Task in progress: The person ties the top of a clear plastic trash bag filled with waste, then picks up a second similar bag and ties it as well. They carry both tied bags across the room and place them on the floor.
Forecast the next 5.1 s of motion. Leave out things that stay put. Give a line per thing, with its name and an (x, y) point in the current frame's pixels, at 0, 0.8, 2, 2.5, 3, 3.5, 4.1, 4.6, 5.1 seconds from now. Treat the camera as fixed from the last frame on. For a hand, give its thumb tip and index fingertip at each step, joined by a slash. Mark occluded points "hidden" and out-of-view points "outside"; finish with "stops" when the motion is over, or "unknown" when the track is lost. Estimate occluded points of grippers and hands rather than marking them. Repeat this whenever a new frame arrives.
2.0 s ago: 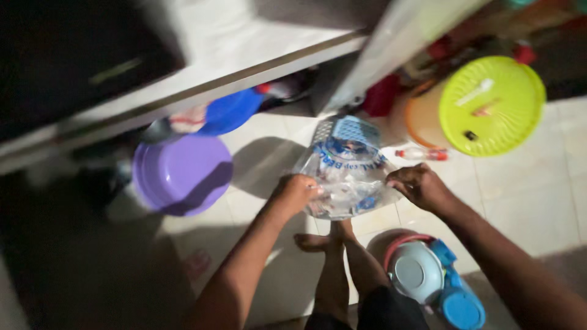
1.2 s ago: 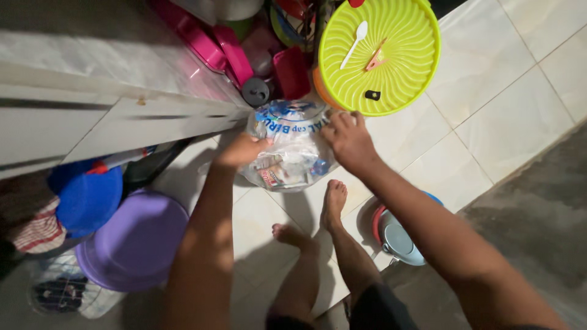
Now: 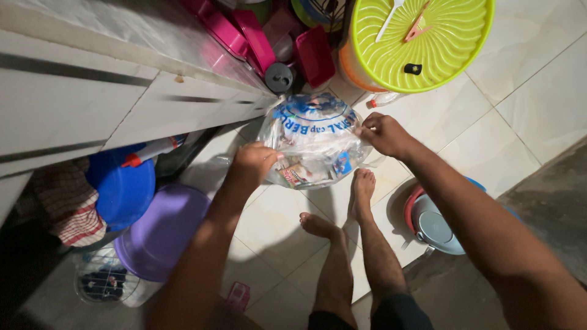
clear plastic trash bag with blue print: (310, 140) (318, 150) (319, 137) (319, 137) (324, 141) (324, 137) (316, 132) stops
left hand: (285, 159)/(279, 157) (283, 175)/(281, 150) (287, 164)/(287, 145) (287, 149)/(281, 150) (286, 162)/(281, 155) (285, 164)/(285, 145) (272, 145)/(280, 153) (291, 144)/(289, 145) (290, 147)/(296, 144)
right hand: (357, 131)/(362, 131) (364, 149)/(368, 159) (362, 148)/(356, 128) (352, 131)/(359, 122) (372, 142)/(375, 132) (376, 151)/(368, 135) (363, 133)/(360, 136) (339, 144)/(340, 143) (351, 132)/(353, 109)

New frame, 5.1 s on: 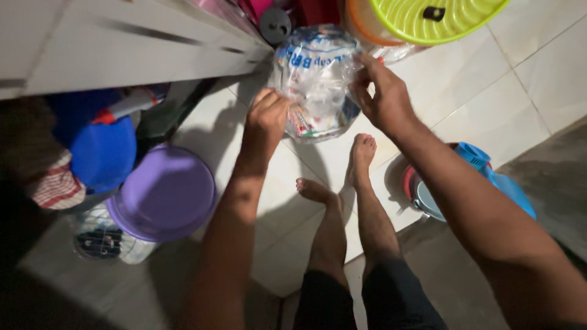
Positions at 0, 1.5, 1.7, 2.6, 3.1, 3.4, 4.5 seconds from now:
clear plastic trash bag with blue print: (317, 84) (326, 90) (324, 91) (325, 83) (325, 89) (325, 89) (332, 75)
left hand: (286, 105)/(293, 101) (319, 84)/(301, 68) (316, 94)/(297, 71) (314, 103)/(323, 82) (327, 104)/(326, 83) (308, 95)/(309, 92) (338, 82)/(339, 68)
right hand: (355, 89)/(358, 62) (333, 104)/(319, 94) (330, 113)/(318, 107) (329, 105)/(332, 100) (324, 95)/(331, 96) (356, 85)/(341, 81) (366, 107)/(357, 93)

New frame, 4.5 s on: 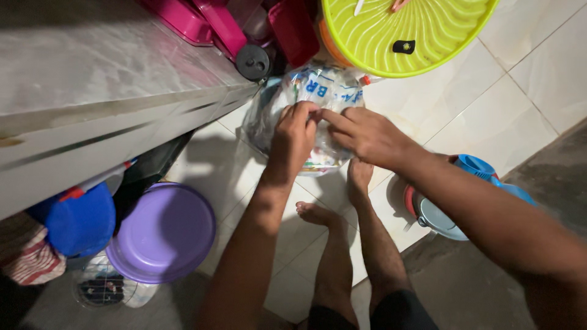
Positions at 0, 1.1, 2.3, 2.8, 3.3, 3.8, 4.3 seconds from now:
clear plastic trash bag with blue print: (307, 115) (306, 125) (306, 123) (308, 122) (310, 122) (301, 123) (303, 128)
left hand: (315, 120)/(313, 107) (318, 130)/(320, 120) (319, 138)/(316, 124) (309, 133)/(305, 131) (296, 138)/(288, 126) (315, 146)/(312, 141) (308, 155)/(307, 152)
right hand: (346, 144)/(335, 131) (321, 128)/(333, 125) (324, 139)/(322, 126) (326, 133)/(321, 119) (324, 133)/(315, 124) (326, 136)/(318, 130) (336, 132)/(321, 133)

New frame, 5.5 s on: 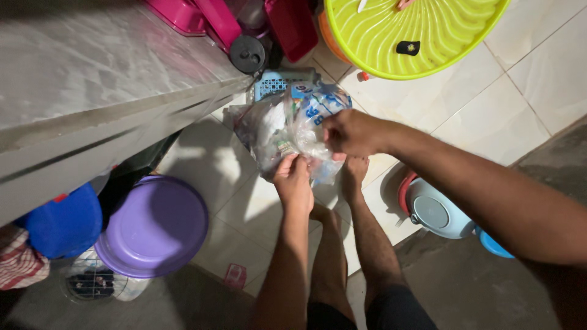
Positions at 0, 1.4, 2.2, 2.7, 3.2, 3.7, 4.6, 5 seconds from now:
clear plastic trash bag with blue print: (298, 128) (302, 103) (310, 112) (312, 115) (305, 118) (301, 116) stops
left hand: (303, 157)/(305, 153) (274, 145)/(282, 148) (284, 147)/(290, 152) (289, 152)/(292, 154) (284, 150)/(283, 156) (317, 144)/(285, 137) (314, 154)/(290, 138) (303, 158)/(290, 137)
right hand: (334, 145)/(330, 144) (326, 112)/(327, 114) (328, 127)/(333, 130) (322, 137)/(327, 136) (313, 144)/(322, 139) (331, 138)/(322, 128) (317, 158)/(308, 155) (306, 143)/(307, 148)

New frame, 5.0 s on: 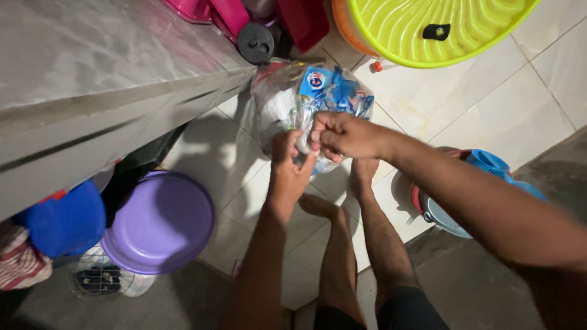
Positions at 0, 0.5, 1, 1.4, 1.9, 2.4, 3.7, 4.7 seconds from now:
left hand: (315, 153)/(302, 132) (328, 146)/(319, 133) (298, 155)/(297, 146) (300, 155)/(289, 143) (297, 155)/(298, 150) (303, 152)/(293, 164) (302, 125)/(302, 119) (317, 131)/(318, 120)
right hand: (319, 138)/(321, 144) (336, 122)/(343, 123) (341, 136)/(336, 126) (330, 151)/(322, 141) (318, 152)/(323, 128) (343, 138)/(345, 134) (335, 143)/(314, 133) (336, 138)/(323, 130)

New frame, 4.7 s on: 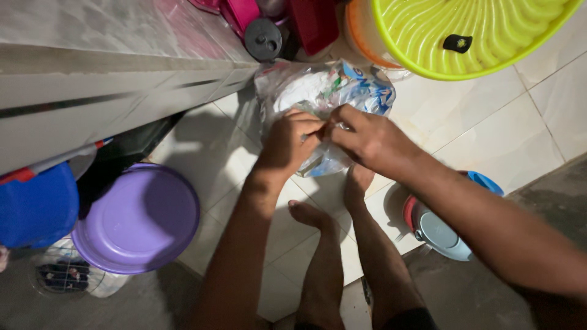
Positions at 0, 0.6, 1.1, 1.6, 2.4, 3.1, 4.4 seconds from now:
left hand: (320, 136)/(322, 125) (332, 140)/(324, 123) (329, 142)/(329, 117) (335, 141)/(335, 119) (329, 139)/(322, 133) (338, 146)/(335, 141) (320, 154)/(317, 149)
right hand: (342, 145)/(329, 135) (336, 127)/(334, 117) (340, 134)/(355, 117) (349, 157)/(345, 138) (340, 136)/(336, 126) (345, 132)/(336, 106) (351, 146)/(335, 135)

